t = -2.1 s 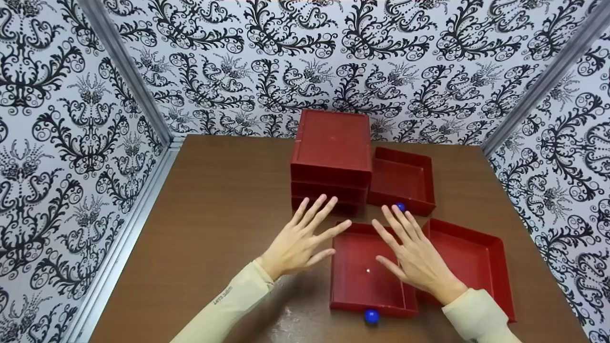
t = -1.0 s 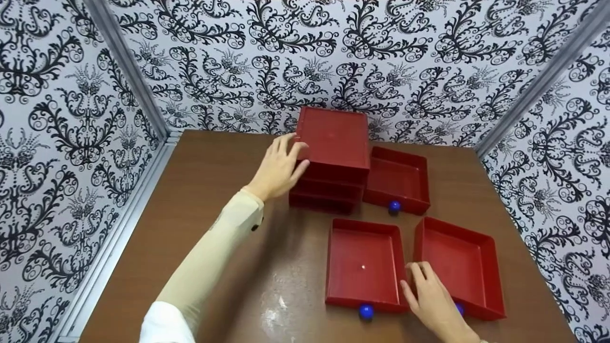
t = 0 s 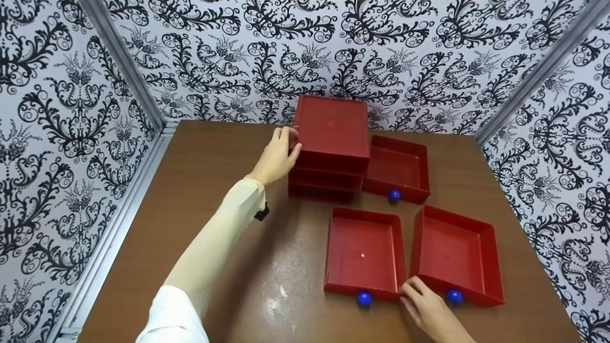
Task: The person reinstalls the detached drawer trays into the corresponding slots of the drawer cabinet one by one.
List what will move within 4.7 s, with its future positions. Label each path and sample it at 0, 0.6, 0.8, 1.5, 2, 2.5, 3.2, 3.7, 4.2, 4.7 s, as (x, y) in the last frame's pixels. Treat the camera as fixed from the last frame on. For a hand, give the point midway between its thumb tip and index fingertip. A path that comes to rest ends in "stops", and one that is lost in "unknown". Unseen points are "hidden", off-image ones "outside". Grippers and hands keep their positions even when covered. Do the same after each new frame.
red drawer tray with blue knob: (364, 254) (360, 255) (351, 256) (329, 246) (328, 239) (326, 235) (321, 221) (319, 212) (320, 206) (320, 201)
right hand: (400, 296) (400, 299) (395, 298) (375, 278) (371, 270) (366, 267) (353, 251) (350, 232) (351, 220) (350, 214)

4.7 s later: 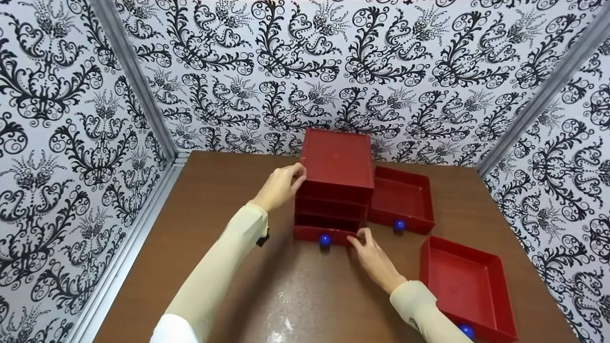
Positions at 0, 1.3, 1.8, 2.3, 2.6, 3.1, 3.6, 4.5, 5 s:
red drawer tray with blue knob: (466, 288) (466, 288) (466, 288) (466, 288) (466, 288) (466, 288) (463, 287) (447, 293) (398, 282)
right hand: (355, 244) (350, 241) (355, 249) (413, 268) (462, 293) (491, 329) (504, 333) (493, 339) (453, 321)

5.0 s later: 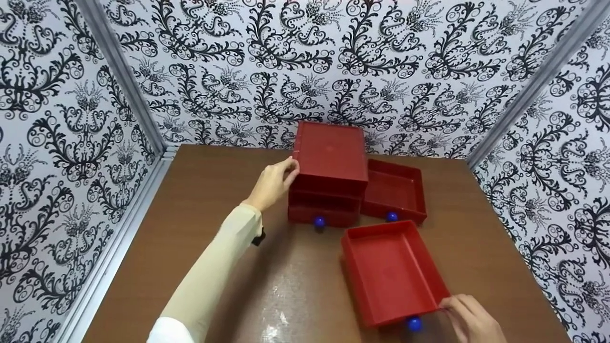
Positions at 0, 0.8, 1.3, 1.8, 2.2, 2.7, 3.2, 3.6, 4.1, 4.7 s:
red drawer tray with blue knob: (393, 273) (346, 257) (338, 251) (332, 242) (326, 236) (321, 224) (322, 216) (323, 209) (324, 205) (324, 204)
right hand: (446, 311) (396, 284) (385, 278) (370, 273) (358, 267) (348, 247) (347, 232) (347, 221) (346, 216) (343, 217)

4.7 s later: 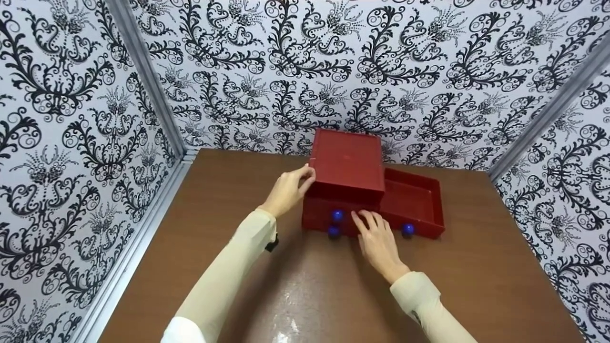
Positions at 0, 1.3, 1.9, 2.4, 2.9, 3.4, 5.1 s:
red drawer tray with blue knob: (411, 202) (411, 202) (411, 203) (413, 212) (434, 231) (412, 279) (351, 253)
right hand: (358, 227) (438, 226) (434, 230) (439, 238) (464, 270) (462, 320) (397, 287)

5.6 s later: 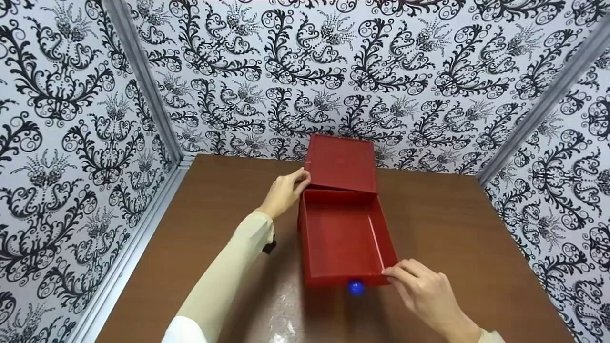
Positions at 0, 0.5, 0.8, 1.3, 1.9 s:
red drawer tray with blue knob: (345, 237) (342, 233) (338, 227) (335, 211) (338, 199)
right hand: (387, 276) (378, 266) (369, 250) (365, 218) (368, 195)

